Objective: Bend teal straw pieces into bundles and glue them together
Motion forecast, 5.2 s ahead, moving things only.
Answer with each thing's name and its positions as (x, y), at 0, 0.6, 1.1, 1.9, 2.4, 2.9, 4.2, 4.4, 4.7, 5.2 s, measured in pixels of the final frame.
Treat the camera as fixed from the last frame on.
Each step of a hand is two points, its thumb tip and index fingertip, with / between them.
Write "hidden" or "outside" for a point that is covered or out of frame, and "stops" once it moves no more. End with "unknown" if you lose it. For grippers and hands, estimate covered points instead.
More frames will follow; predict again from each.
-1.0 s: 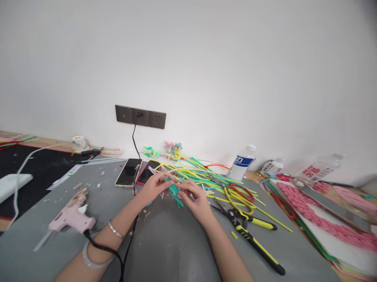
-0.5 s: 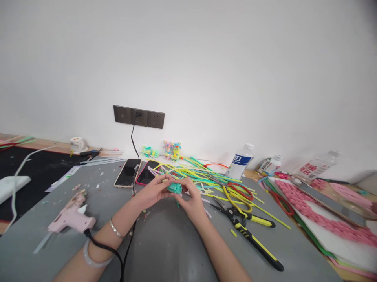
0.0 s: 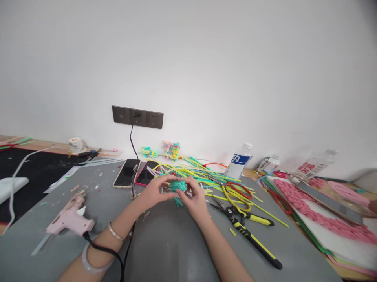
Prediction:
teal straw bundle: (178, 186) (175, 188) (177, 188) (175, 187) (176, 188) (176, 189) (166, 171) (158, 171) (164, 172) (166, 175)
folded teal straw piece: (177, 204) (177, 204) (177, 204) (177, 204) (177, 204) (177, 204) (177, 204) (171, 201) (170, 205) (169, 206)
left hand: (177, 193)/(180, 180) (170, 191)/(181, 182) (172, 191)/(181, 181) (172, 191)/(182, 181) (174, 192)/(182, 179) (174, 191)/(183, 179) (167, 175)/(170, 168) (160, 170)/(164, 169) (165, 172)/(168, 167) (166, 173)/(170, 170)
right hand: (177, 189)/(176, 181) (174, 192)/(174, 180) (183, 187)/(175, 180) (194, 180)/(191, 182) (185, 186)/(180, 188) (183, 186)/(179, 187) (176, 192)/(175, 191) (169, 202)/(167, 203) (166, 206)/(166, 204) (172, 188)/(168, 193)

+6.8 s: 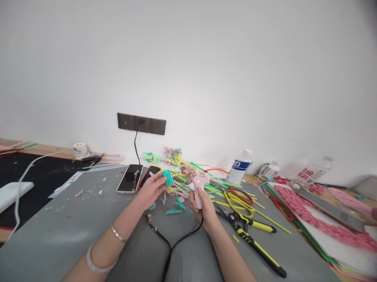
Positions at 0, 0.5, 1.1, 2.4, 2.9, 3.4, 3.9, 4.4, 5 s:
teal straw bundle: (168, 178) (169, 179) (169, 179) (167, 177) (165, 174) (164, 173) (162, 172) (162, 173) (167, 178)
pink hot glue gun: (197, 180) (193, 184) (193, 185) (192, 186) (192, 187) (191, 187) (191, 187) (202, 183) (68, 203)
left hand: (169, 178)/(169, 174) (171, 179)/(170, 174) (171, 180)/(171, 175) (169, 177)/(168, 172) (167, 175)/(165, 171) (164, 173)/(163, 170) (164, 172)/(163, 169) (163, 172)/(161, 170) (167, 180)/(166, 176)
right hand: (199, 186)/(188, 190) (193, 190)/(183, 197) (193, 190)/(182, 194) (192, 193)/(183, 198) (191, 194)/(183, 200) (190, 195)/(183, 202) (189, 195)/(184, 202) (208, 190)/(197, 206) (76, 222)/(97, 182)

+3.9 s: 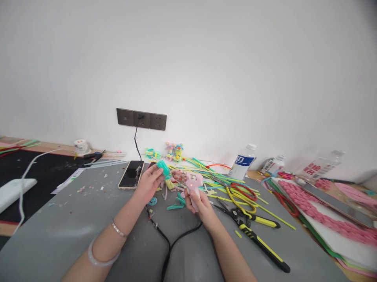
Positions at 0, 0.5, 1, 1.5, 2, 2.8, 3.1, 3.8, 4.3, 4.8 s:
teal straw bundle: (163, 168) (163, 169) (168, 174) (171, 176) (171, 176) (168, 171) (168, 172) (169, 173) stops
pink hot glue gun: (192, 183) (204, 179) (67, 199) (60, 218) (66, 223) stops
folded teal straw piece: (174, 208) (174, 208) (174, 208) (174, 208) (174, 208) (174, 207) (177, 190) (178, 190) (177, 209) (177, 209)
folded teal straw piece: (181, 200) (181, 200) (181, 200) (181, 200) (181, 200) (181, 200) (181, 200) (181, 200) (180, 197) (183, 183)
left hand: (165, 168)/(163, 165) (164, 168)/(162, 166) (168, 176)/(167, 172) (172, 177)/(171, 173) (173, 177)/(171, 173) (168, 172)/(167, 168) (168, 172)/(167, 168) (170, 173)/(169, 169) (169, 173)/(169, 169) (172, 176)/(172, 172)
right hand: (190, 190)/(185, 198) (210, 186)/(199, 202) (76, 218)/(97, 178) (61, 241)/(78, 196) unknown

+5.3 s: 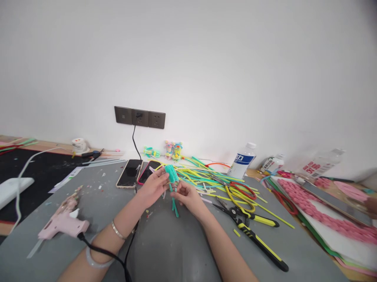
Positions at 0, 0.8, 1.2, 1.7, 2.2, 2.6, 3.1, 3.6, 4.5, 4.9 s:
folded teal straw piece: (173, 186) (176, 184) (175, 184) (173, 185) (181, 180) (178, 180) stops
right hand: (168, 195)/(179, 194) (171, 190)/(172, 191) (170, 185)/(173, 193) (174, 185)/(177, 190) (181, 181)/(183, 183) (181, 180)/(182, 182) (176, 184)/(180, 188) stops

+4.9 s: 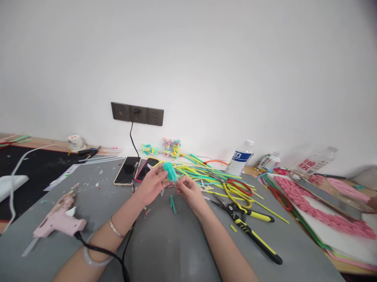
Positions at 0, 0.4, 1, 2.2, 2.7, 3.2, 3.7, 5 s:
teal straw bundle: (170, 172) (169, 170) (170, 172) (173, 178) stops
folded teal straw piece: (176, 179) (175, 179) (181, 173) (177, 182) (177, 182) (177, 182) (179, 182) hidden
left hand: (169, 171)/(168, 167) (169, 171)/(168, 167) (170, 172)/(168, 167) (176, 182)/(173, 172) (176, 182)/(172, 172) (175, 182)/(173, 172) (176, 181)/(176, 168) (176, 183)/(175, 172)
right hand: (175, 181)/(179, 186) (174, 183)/(178, 187) (181, 177)/(183, 178) (182, 180)/(178, 178) (182, 180)/(176, 178) (182, 180)/(174, 178) (186, 180)/(175, 176) (181, 177)/(177, 173)

